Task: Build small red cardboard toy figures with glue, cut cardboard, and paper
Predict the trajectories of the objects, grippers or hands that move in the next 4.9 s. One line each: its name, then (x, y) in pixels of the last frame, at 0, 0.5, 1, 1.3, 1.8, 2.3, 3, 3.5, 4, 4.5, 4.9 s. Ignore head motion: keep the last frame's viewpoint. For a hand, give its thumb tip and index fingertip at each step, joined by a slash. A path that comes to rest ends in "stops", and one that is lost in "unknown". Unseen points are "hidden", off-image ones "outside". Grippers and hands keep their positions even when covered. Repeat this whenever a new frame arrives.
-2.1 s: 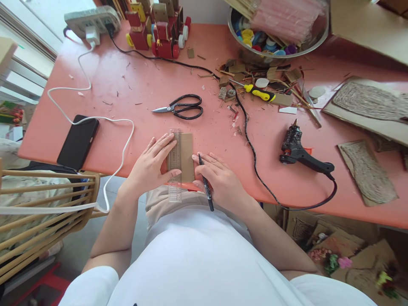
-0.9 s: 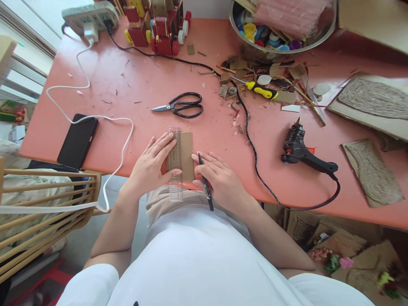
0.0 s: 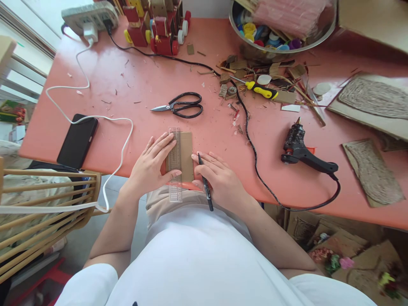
black pen: (206, 182) (206, 182) (206, 182) (206, 182) (206, 182) (206, 182) (206, 182) (206, 181) (206, 182) (218, 152) (206, 129)
right hand: (193, 176)/(190, 178) (193, 176)/(191, 178) (193, 176)/(191, 179) (193, 176)/(192, 179) (193, 176)/(193, 179) (192, 177)/(192, 179) (192, 177)/(191, 179) (193, 177)/(192, 178) (193, 177)/(191, 178) (200, 147)/(189, 159) (183, 122)/(189, 134)

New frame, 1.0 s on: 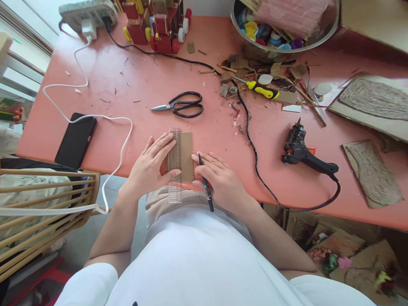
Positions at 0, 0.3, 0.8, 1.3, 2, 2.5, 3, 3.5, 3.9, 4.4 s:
black pen: (206, 183) (206, 183) (206, 183) (205, 183) (206, 183) (205, 182) (206, 183) (217, 154) (204, 130) (202, 131)
right hand: (193, 176)/(191, 179) (193, 177)/(192, 179) (193, 176)/(193, 179) (193, 178)/(192, 180) (192, 177)/(191, 179) (193, 177)/(192, 178) (193, 178)/(191, 179) (201, 147)/(189, 159) (183, 122)/(189, 134) (181, 124)/(186, 134)

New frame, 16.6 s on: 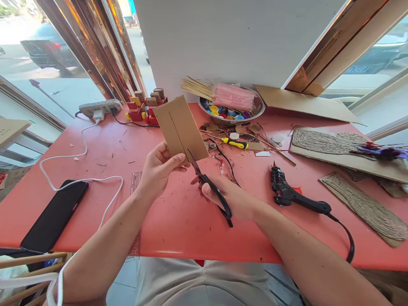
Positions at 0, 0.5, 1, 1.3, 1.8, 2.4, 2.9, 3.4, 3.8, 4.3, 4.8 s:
small brown cardboard rectangle: (180, 131) (177, 135) (177, 136) (177, 136) (175, 132) (179, 138) (178, 137) (180, 138) (180, 138) (179, 139) (184, 144)
left hand: (191, 158)/(182, 148) (191, 158)/(182, 152) (189, 159)/(180, 151) (191, 160)/(180, 152) (190, 160)/(179, 153) (189, 153)/(179, 160) (189, 154)/(181, 161) (189, 157)/(180, 163) (189, 156)/(180, 165) (180, 146)/(170, 166) (191, 154)/(177, 171)
right hand: (197, 181)/(196, 192) (188, 183)/(196, 194) (192, 185)/(199, 195) (189, 186)/(201, 196) (181, 186)/(206, 197) (186, 185)/(207, 197) (186, 186)/(204, 199) (187, 186)/(207, 198) (188, 184)/(206, 201) (186, 185)/(205, 204) (200, 192)/(209, 203)

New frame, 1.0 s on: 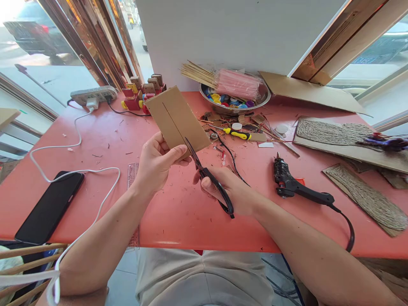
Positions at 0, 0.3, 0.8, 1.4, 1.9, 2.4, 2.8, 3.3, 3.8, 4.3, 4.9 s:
small brown cardboard rectangle: (177, 123) (177, 123) (175, 118) (179, 125) (179, 123) (180, 125) (181, 124) (179, 125) (185, 132) (183, 131) (186, 138)
left hand: (190, 148)/(180, 140) (192, 148)/(180, 141) (191, 149)/(179, 142) (190, 141)/(179, 150) (190, 141)/(181, 150) (190, 145)/(180, 152) (190, 144)/(180, 154) (181, 134)/(170, 155) (193, 142)/(177, 161) (188, 134)/(174, 160) (197, 140)/(178, 166)
right hand: (194, 174)/(200, 186) (191, 176)/(202, 187) (182, 175)/(207, 188) (188, 174)/(208, 188) (188, 175)/(205, 190) (188, 176)/(209, 189) (190, 174)/(207, 192) (188, 174)/(206, 195) (203, 181)/(210, 194) (191, 179)/(210, 196) (197, 181)/(213, 195)

